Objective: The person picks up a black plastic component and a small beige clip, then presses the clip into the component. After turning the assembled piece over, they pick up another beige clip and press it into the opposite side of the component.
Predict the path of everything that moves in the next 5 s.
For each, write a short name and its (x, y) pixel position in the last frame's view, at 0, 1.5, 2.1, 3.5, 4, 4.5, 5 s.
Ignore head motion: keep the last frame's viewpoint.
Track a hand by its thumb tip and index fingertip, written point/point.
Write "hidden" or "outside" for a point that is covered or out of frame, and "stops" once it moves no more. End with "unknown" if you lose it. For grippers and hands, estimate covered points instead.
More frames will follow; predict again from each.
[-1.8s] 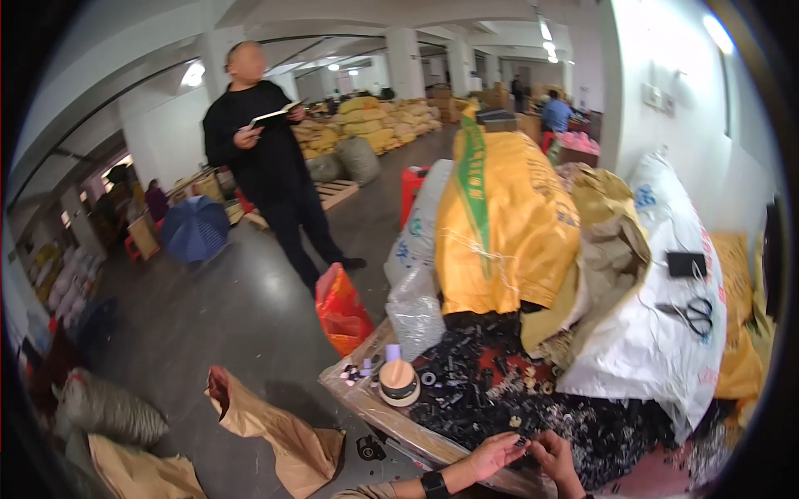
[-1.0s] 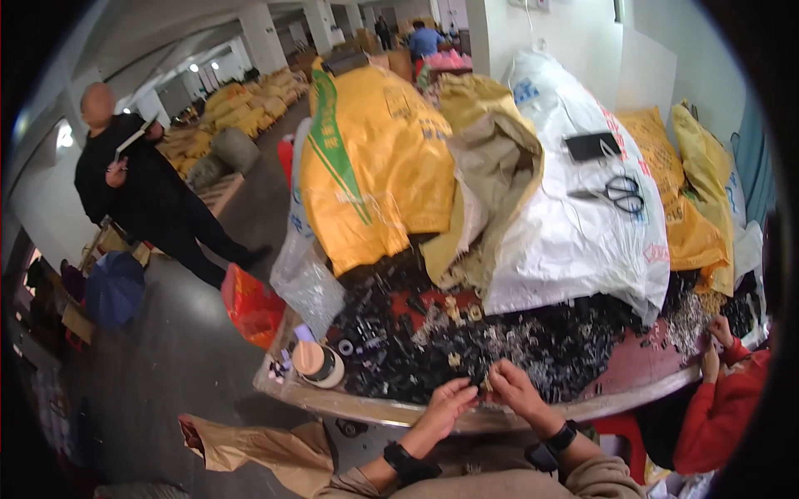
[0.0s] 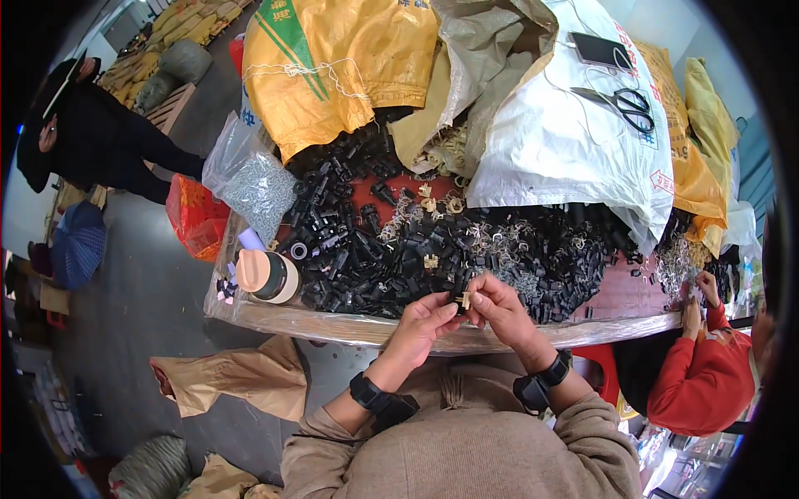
black plastic component: (454, 299) (190, 349) outside (498, 284) (490, 294) stops
small beige clip: (463, 301) (197, 354) outside (489, 281) (485, 298) (479, 299) (480, 303)
left hand: (452, 306)/(459, 297) (190, 369)/(192, 335) outside (486, 284)/(486, 271) (483, 301)/(486, 289) (474, 304)/(476, 290) (477, 305)/(479, 292)
right hand: (476, 295)/(473, 298) (605, 266)/(608, 255) (596, 251)/(602, 251) (516, 283)/(510, 280) (502, 302)/(500, 289) (496, 300)/(494, 289) (492, 305)/(494, 292)

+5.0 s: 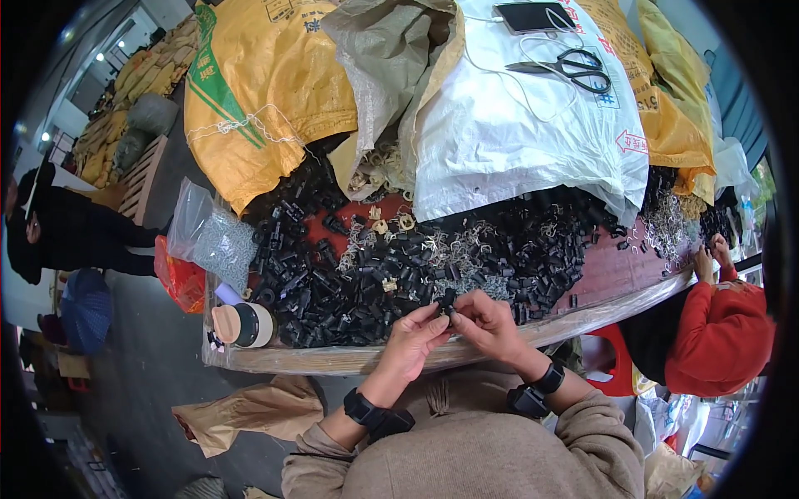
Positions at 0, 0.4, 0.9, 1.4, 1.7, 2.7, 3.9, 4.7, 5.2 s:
black plastic component: (447, 306) (450, 318) (452, 300) (442, 297) (453, 315) (456, 339) hidden hidden hidden
black cylindrical sleeve: hidden hidden hidden (544, 240) (487, 310) (473, 340) (462, 332) (590, 383) hidden
left hand: (441, 320)/(444, 305) (440, 322)/(450, 314) (438, 307)/(450, 308) (434, 304)/(442, 293) (448, 316)/(457, 306) (449, 335)/(458, 328) (448, 338)/(435, 286) (389, 293)/(380, 267) (333, 229)/(324, 210)
right hand: (455, 318)/(455, 305) (452, 326)/(457, 310) (539, 220)/(546, 212) (539, 255)/(544, 237) (490, 323)/(483, 295) (485, 357)/(469, 333) (464, 362)/(441, 306) (579, 380)/(589, 367) (529, 294)/(530, 282)

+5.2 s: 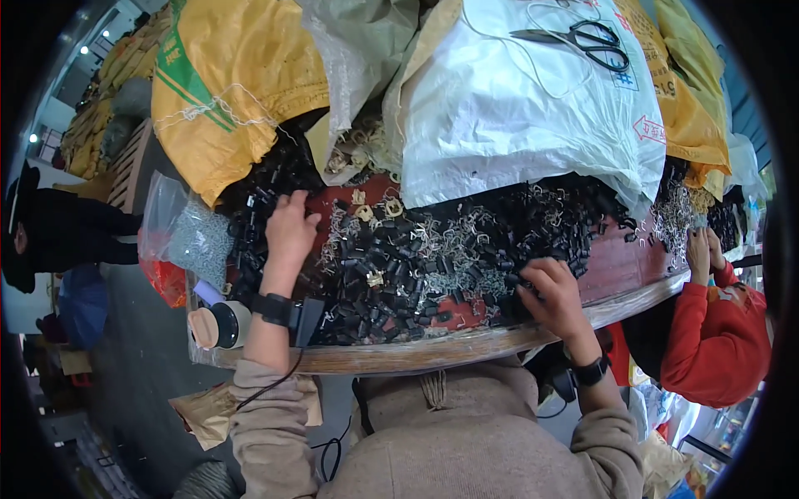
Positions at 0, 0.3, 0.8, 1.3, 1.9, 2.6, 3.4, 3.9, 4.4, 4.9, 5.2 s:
black plastic component: hidden (324, 265) (377, 325) (403, 314) (435, 311) (422, 308) (430, 306) (432, 305) (430, 301) (434, 313) (428, 305)
left hand: (313, 214)/(303, 193) (318, 268)/(321, 242) (364, 328)/(380, 304) (420, 325)/(431, 308) (461, 315)/(458, 311) (448, 304)/(449, 309) (458, 309)/(456, 313) (461, 310)/(457, 315) (459, 302)/(457, 302) (459, 311)/(458, 306) (453, 307)/(451, 305)
right hand: (529, 290)/(531, 277) (495, 302)/(493, 292) (484, 311)/(485, 305) (480, 304)/(475, 297) (465, 310)/(460, 298) (463, 315)/(466, 306) (462, 315)/(461, 317) (466, 311)/(461, 318) (465, 304)/(457, 310) (465, 310)/(462, 316) (456, 309)/(455, 314)

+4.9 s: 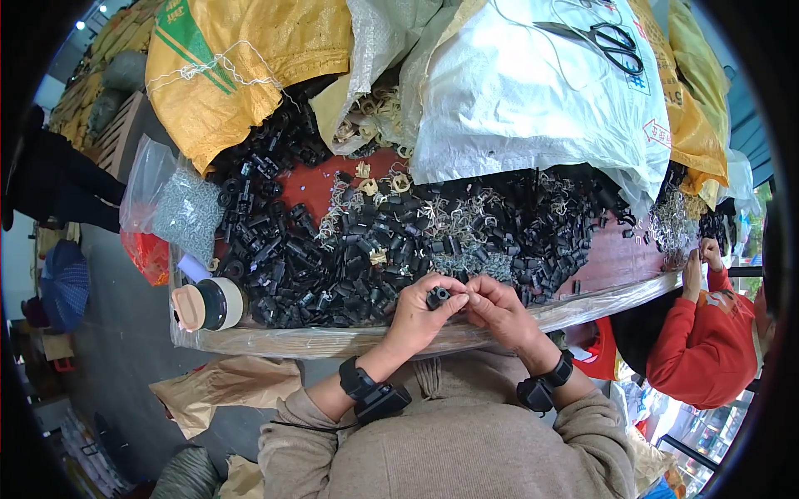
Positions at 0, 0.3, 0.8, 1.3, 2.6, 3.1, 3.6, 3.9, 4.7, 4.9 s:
black plastic component: (438, 297) (431, 289) (430, 292) (435, 287) (452, 292) (446, 307) (396, 284) (394, 283) (403, 275) (405, 273)
left hand: (464, 295)/(462, 291) (458, 292)/(455, 290) (456, 288)/(453, 288) (457, 288)/(453, 289) (438, 288)/(454, 283) (443, 314)/(454, 303) (386, 298)/(399, 287) (387, 295)/(398, 282) unknown
right hand: (471, 294)/(467, 301) (461, 294)/(459, 299) (459, 296)/(460, 295) (468, 289)/(467, 285) (463, 304)/(464, 296) (455, 322)/(457, 318) (432, 238)/(431, 224) (443, 215)/(445, 205) (437, 226)/(445, 218) (445, 223)/(450, 216)

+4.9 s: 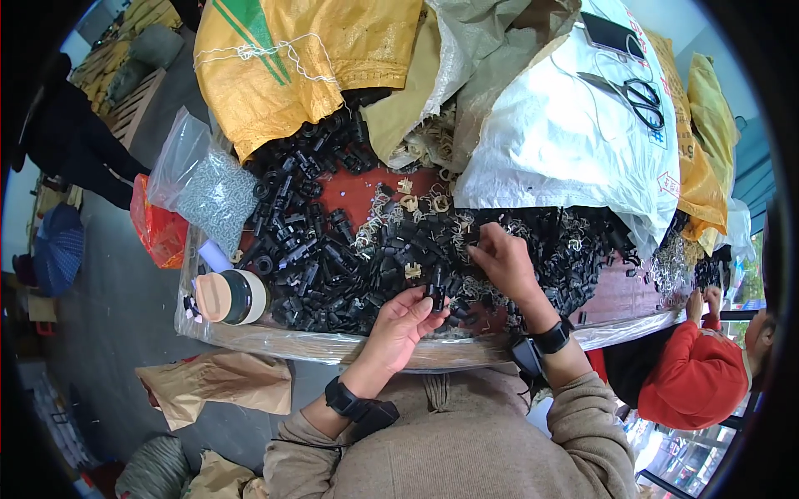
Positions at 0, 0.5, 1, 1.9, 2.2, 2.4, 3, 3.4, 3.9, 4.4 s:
black plastic component: (436, 289) (450, 281) (456, 296) (465, 307) (451, 313) (421, 303) (428, 301) (446, 292) (447, 304) (441, 306)
small beige clip: (412, 269) (412, 269) (412, 269) (412, 269) (412, 269) (412, 269) (443, 308) (460, 291) (470, 308) (432, 318)
small metal catch: (471, 253) (462, 291) (467, 307) hidden hidden hidden hidden hidden hidden hidden
left hand: (427, 300)/(437, 289) (437, 293)/(447, 280) (442, 303)/(458, 295) (453, 316)/(461, 307) (438, 322)/(447, 311) (408, 316)/(421, 304) (416, 320)/(428, 298) (436, 314)/(444, 293) (437, 318)/(445, 301) (426, 321)/(439, 310)
right hand: (474, 247)/(480, 241) (474, 289)/(465, 277) (476, 302)/(471, 303) (475, 324)/(479, 318) (460, 332)/(461, 324) (437, 312)/(438, 301) (444, 292)/(443, 299) (465, 291)/(465, 290) (480, 299)/(478, 304) (442, 315)/(444, 302)

